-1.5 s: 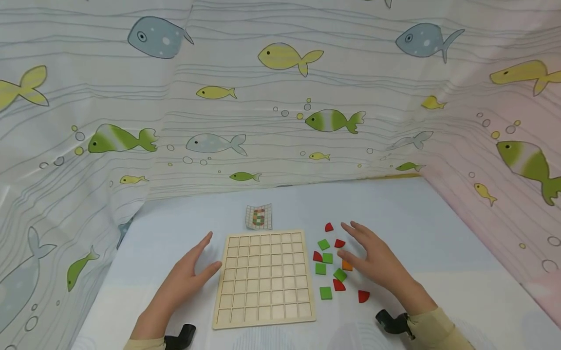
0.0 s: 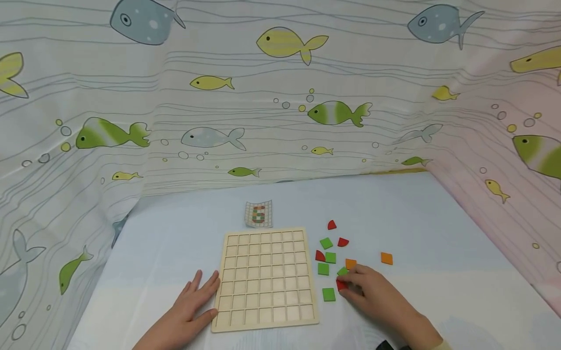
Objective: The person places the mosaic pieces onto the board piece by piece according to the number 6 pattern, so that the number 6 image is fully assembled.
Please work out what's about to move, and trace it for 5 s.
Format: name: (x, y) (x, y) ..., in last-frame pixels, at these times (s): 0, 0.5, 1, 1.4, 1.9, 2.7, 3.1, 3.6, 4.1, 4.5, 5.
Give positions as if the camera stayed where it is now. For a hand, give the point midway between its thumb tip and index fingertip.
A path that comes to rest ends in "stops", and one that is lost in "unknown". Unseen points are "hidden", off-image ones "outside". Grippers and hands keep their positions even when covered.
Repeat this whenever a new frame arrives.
red quarter-circle tile: (341, 286) (342, 283) (336, 268) (310, 252) (286, 246) (275, 247) stops
right hand: (334, 291) (334, 290) (328, 273) (302, 257) (278, 250) (267, 254) (267, 252) (276, 250) (305, 248) (334, 252) (360, 255)

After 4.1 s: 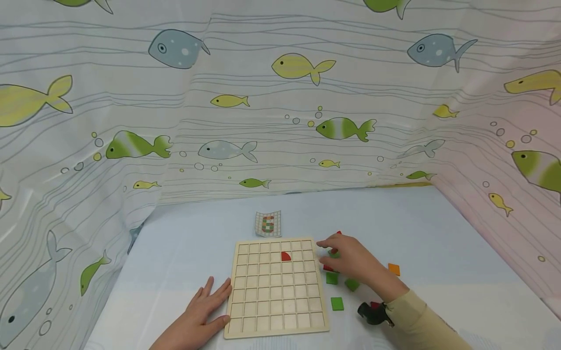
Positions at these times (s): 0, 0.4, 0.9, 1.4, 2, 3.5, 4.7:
orange square tile: (394, 269) (394, 269) (394, 269) (394, 269) (393, 267) (349, 246) (289, 248)
right hand: (314, 255) (342, 260) (368, 264) (387, 267) (390, 273) (346, 250) (284, 252)

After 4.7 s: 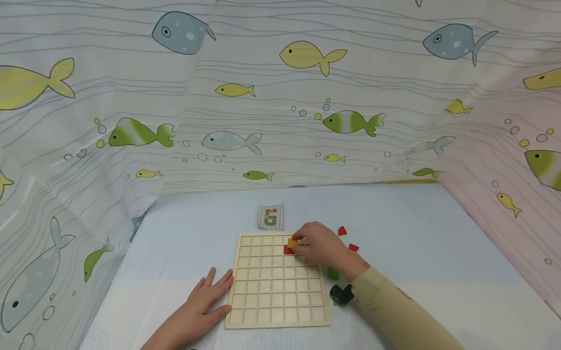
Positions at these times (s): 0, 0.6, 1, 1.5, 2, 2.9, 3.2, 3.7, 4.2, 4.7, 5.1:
orange square tile: (292, 243) (279, 249) stops
red quarter-circle tile: (342, 231) (342, 231) (342, 231) (342, 231) (342, 231) (342, 231) (341, 231) (343, 232) (335, 232) (317, 230) (299, 234)
right hand: (287, 247) (273, 253) (271, 256) (274, 255) (285, 246) (325, 234) (335, 235) (338, 235) (329, 235) (310, 234) (293, 239)

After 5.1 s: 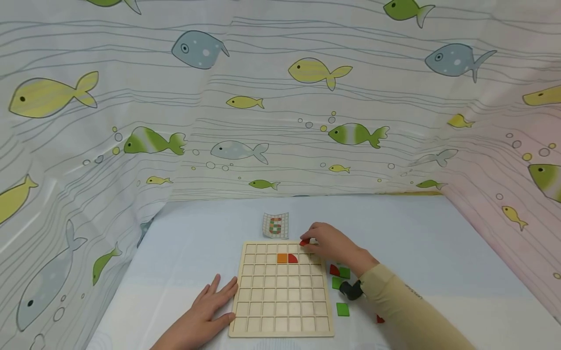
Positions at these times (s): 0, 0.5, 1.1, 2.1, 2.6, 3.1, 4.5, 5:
red quarter-circle tile: (304, 242) (286, 248) (270, 255) stops
right hand: (298, 246) (278, 252) (263, 261) (264, 265) (267, 262) (290, 256) (350, 285) (354, 297)

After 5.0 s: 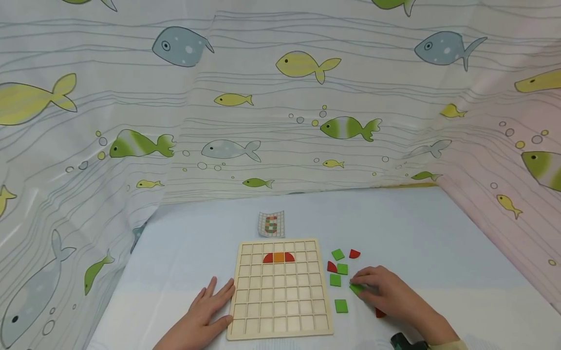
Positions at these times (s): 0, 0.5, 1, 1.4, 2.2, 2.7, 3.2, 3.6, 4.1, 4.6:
green square tile: (356, 289) (357, 289) (356, 282) (351, 274) (316, 258) (296, 257) (281, 259) (273, 261) (266, 266) (266, 269)
right hand: (351, 293) (349, 294) (349, 286) (343, 280) (310, 263) (290, 263) (274, 263) (266, 266) (260, 271) (259, 274)

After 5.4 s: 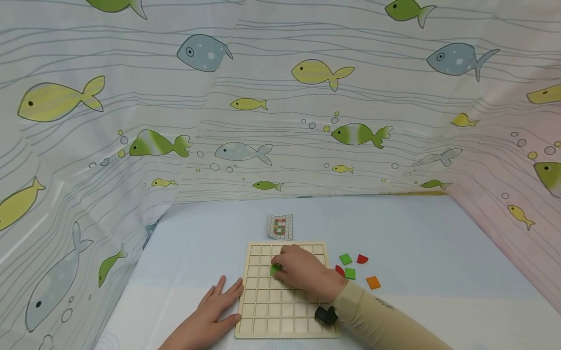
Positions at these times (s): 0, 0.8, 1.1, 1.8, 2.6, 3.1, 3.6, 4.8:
orange square tile: (373, 282) (373, 282) (373, 282) (373, 282) (373, 282) (374, 283) (375, 281) (343, 264)
right hand: (268, 274) (283, 269) (296, 265) (340, 264) (369, 281) (368, 287) (367, 284) (337, 268)

